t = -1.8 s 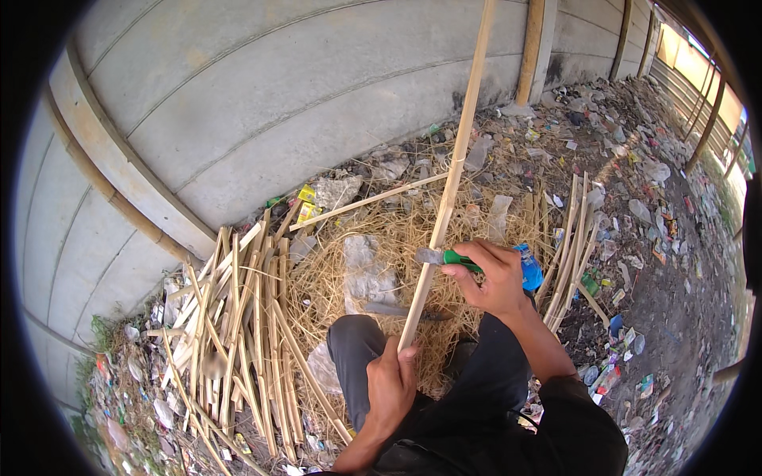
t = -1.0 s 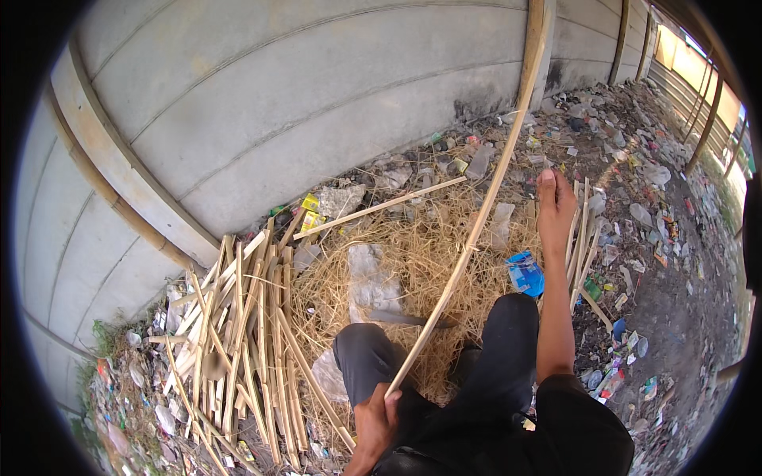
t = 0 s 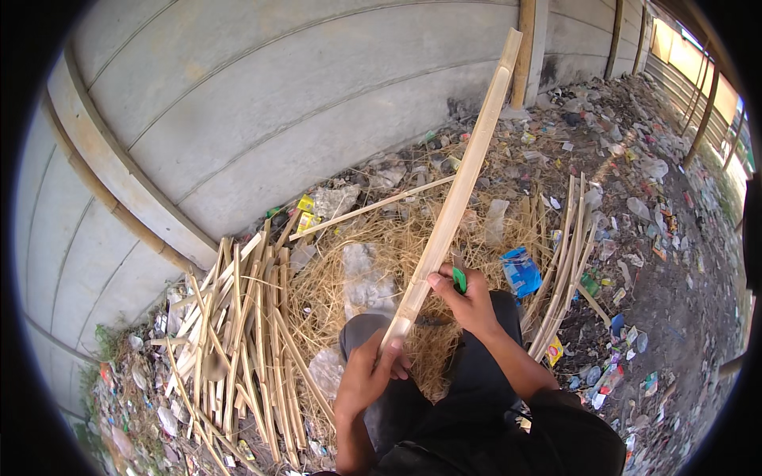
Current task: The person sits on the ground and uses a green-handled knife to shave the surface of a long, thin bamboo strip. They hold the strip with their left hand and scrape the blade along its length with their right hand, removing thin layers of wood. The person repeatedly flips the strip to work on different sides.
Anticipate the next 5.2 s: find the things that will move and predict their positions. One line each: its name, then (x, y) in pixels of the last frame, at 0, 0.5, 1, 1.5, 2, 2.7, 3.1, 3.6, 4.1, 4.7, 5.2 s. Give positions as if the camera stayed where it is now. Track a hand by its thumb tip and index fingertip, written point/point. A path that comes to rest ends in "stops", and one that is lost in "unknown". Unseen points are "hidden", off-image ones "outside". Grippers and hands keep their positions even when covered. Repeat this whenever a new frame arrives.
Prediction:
long bamboo strip: (457, 200) (397, 197) (414, 208) (416, 201) (446, 199) (449, 206) (456, 206) (469, 213) (467, 214) (450, 195) (460, 198)
green-handled knife: (458, 277) (457, 277) (456, 273) (463, 275) (422, 309) (425, 305) (454, 257) (475, 234) (479, 247) (460, 272) (431, 298)
left hand: (400, 345)/(401, 341) (369, 334)/(383, 344) (373, 343)/(381, 355) (375, 338)/(387, 352) (397, 340)/(405, 333) (397, 348)/(398, 335) (397, 357)/(396, 346) (391, 371)/(392, 360) (390, 373)/(400, 364) (401, 328)/(422, 321) (407, 330)/(416, 328)
right hand: (430, 281)/(424, 276) (462, 281)/(461, 260) (459, 277)/(457, 257) (455, 283)/(458, 269) (420, 322)/(427, 306) (421, 318)/(430, 302) (447, 265)/(458, 254) (468, 240)/(475, 237) (450, 252)/(457, 237) (445, 284)/(454, 261) (427, 311)/(436, 293)

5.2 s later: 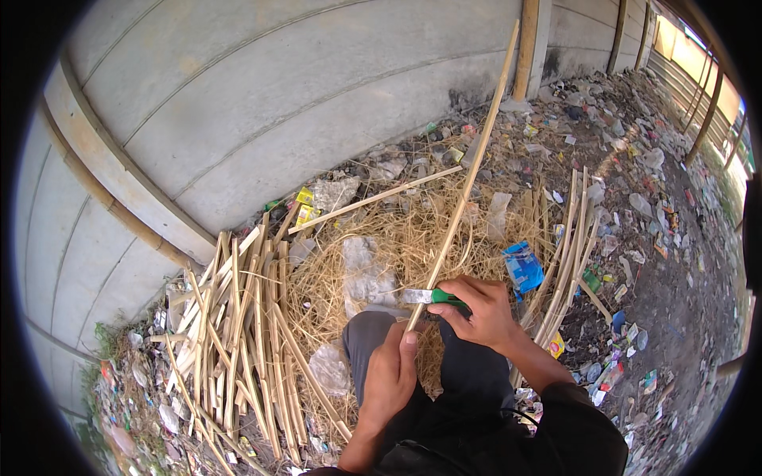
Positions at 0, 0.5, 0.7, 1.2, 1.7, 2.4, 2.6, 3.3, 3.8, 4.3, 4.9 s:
long bamboo strip: (466, 193) (464, 206) (481, 207) (448, 236) (461, 212) (462, 215) (465, 222) (472, 236) (472, 228) (478, 241) (460, 240)
green-handled knife: (435, 296) (450, 277) (489, 223) (470, 257) (435, 307) (439, 295) (459, 268) (484, 259) (505, 267) (515, 255) (543, 231)
left hand: (410, 330)/(419, 327) (405, 345)/(412, 346) (404, 359)/(413, 365) (391, 357)/(411, 374) (406, 340)/(417, 354) (400, 347)/(408, 364) (400, 357)/(406, 373) (398, 364)/(414, 377) (416, 347)/(428, 345) (416, 354)/(421, 346) (405, 357)/(420, 361)
right hand: (431, 310)/(440, 291) (444, 284)/(453, 269) (481, 230)/(487, 224) (468, 265)/(474, 256) (433, 318)/(443, 305) (436, 304)/(448, 292) (455, 273)/(463, 263) (463, 264)/(463, 260) (473, 269)/(487, 250) (481, 246)/(492, 235) (533, 232)/(541, 215)

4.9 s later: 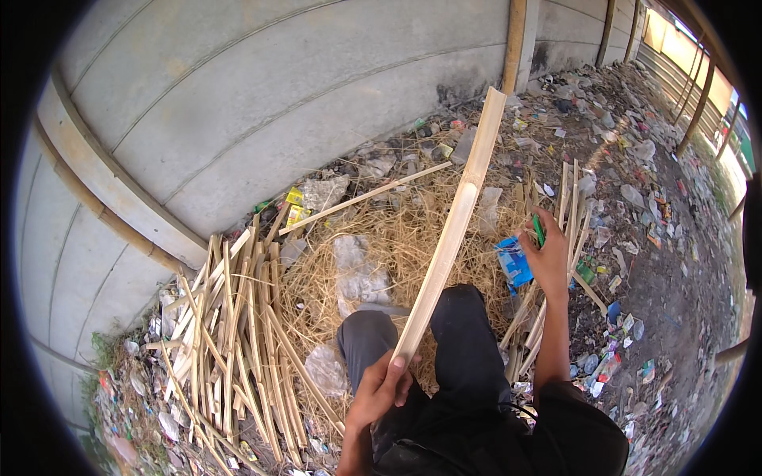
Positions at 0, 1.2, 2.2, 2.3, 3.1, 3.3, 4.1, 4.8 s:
long bamboo strip: (452, 236) (451, 205) (453, 250) (460, 254) (460, 228) (454, 224) (455, 210) (457, 217)
green-handled knife: (537, 225) (435, 318) (495, 227) (511, 210) (481, 279) (473, 284) (436, 315) (442, 313)
left hand: (401, 356)/(416, 359) (415, 343)/(417, 350) (403, 379)/(400, 394) (403, 386)/(399, 402) (420, 358)/(422, 357) (418, 349)/(420, 351) (417, 339)/(413, 346) (416, 348)/(413, 352)
right hand: (527, 226)/(534, 209) (432, 329)/(441, 309) (490, 233)/(497, 223) (508, 216)/(512, 209) (450, 287)/(448, 277) (451, 293)/(452, 275) (432, 327)/(438, 307) (435, 325)/(442, 304)

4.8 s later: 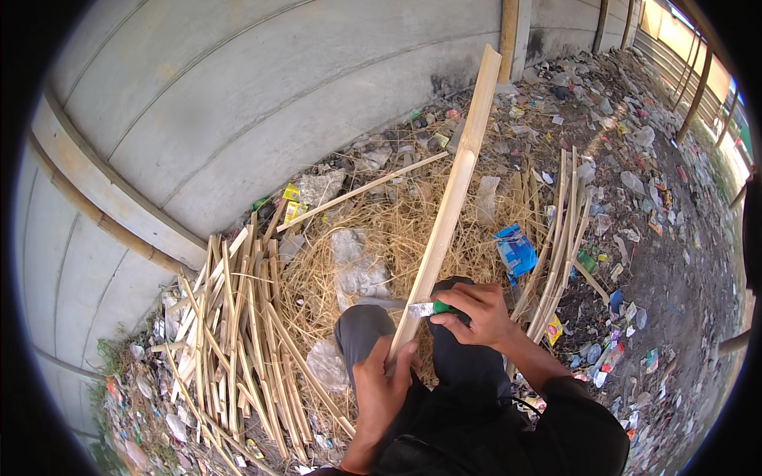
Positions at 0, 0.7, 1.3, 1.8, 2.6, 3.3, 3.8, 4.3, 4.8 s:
long bamboo strip: (450, 208) (453, 211) (445, 226) (447, 231) (444, 238) (458, 226) (446, 211) (444, 202) (452, 242)
green-handled knife: (437, 307) (450, 287) (455, 265) (471, 242) (494, 255) (493, 254) (440, 312) (429, 314) (482, 227)
left hand: (411, 343)/(409, 347) (415, 351)/(410, 363) (408, 360)/(398, 373) (406, 361)/(396, 372) (412, 357)/(418, 360) (417, 351)/(429, 357) (417, 341)/(415, 346) (416, 337)/(409, 341) (415, 365)/(410, 366)
right hand: (430, 319)/(437, 298) (445, 293)/(454, 278) (447, 274)/(457, 261) (461, 247)/(468, 233) (470, 258)/(464, 244) (456, 265)/(458, 245) (435, 324)/(443, 304) (427, 327)/(433, 305) (476, 236)/(483, 224)

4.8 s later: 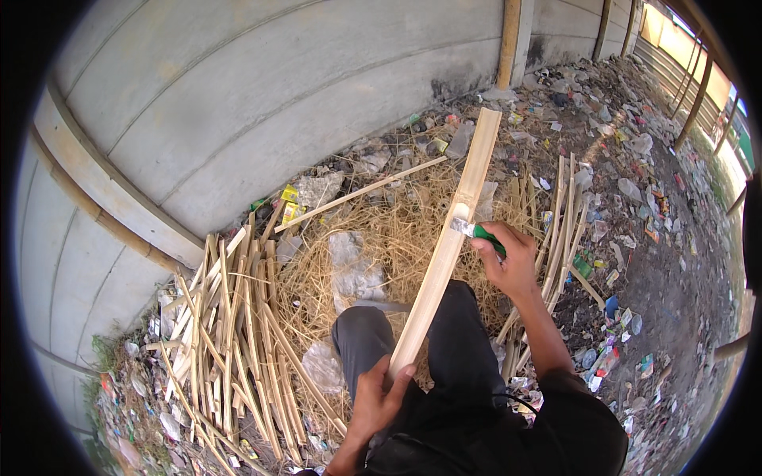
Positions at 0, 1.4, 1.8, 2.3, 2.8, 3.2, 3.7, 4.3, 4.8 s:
long bamboo strip: (449, 246) (431, 207) (447, 229) (436, 212) (449, 209) (459, 238) (465, 238) (463, 247) (455, 285)
green-handled knife: (479, 232) (423, 315) (484, 238) (452, 294) (425, 321) (477, 245) (478, 254) (488, 238) (490, 247)
left hand: (410, 368)/(405, 369) (416, 341)/(408, 342) (420, 364)/(418, 365) (408, 352)/(397, 356) (412, 342)/(406, 352) (414, 359)/(408, 367) (413, 357)/(408, 364) (410, 367)/(403, 375) (394, 390)/(391, 398)
right hand: (472, 241)/(479, 228) (417, 328)/(428, 307) (473, 246)/(481, 233) (444, 305)/(452, 290) (423, 329)/(431, 309) (469, 255)/(479, 241) (469, 266)/(480, 250) (482, 246)/(489, 233) (563, 177)/(554, 182)

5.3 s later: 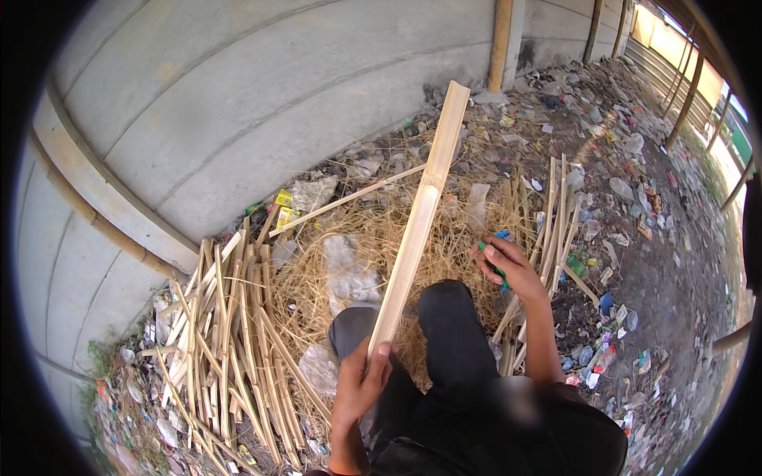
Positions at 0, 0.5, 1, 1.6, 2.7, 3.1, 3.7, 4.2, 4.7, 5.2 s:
long bamboo strip: (418, 226) (450, 235) (459, 245) (453, 222) (479, 208) (471, 189) (457, 183) (465, 220) (451, 209) (458, 193)
green-handled knife: (487, 252) (472, 260) (478, 261) (486, 254) (466, 309) (448, 318) (426, 317) (466, 263) (435, 305) (424, 319)
left hand: (384, 345)/(393, 354) (405, 343)/(405, 347) (413, 344)/(411, 348) (397, 343)/(415, 353) (412, 342)/(406, 326) (410, 339)/(415, 332) (415, 329)/(408, 325) (410, 335)/(407, 337) (398, 334)/(409, 346) (411, 326)/(411, 338)
right hand: (486, 243)/(474, 252) (467, 270)/(473, 255) (469, 269)/(475, 249) (477, 257)/(488, 223) (452, 322)/(453, 296) (434, 328)/(443, 303) (416, 334)/(429, 309) (449, 269)/(466, 257) (431, 315)/(437, 295) (420, 331)/(429, 310)

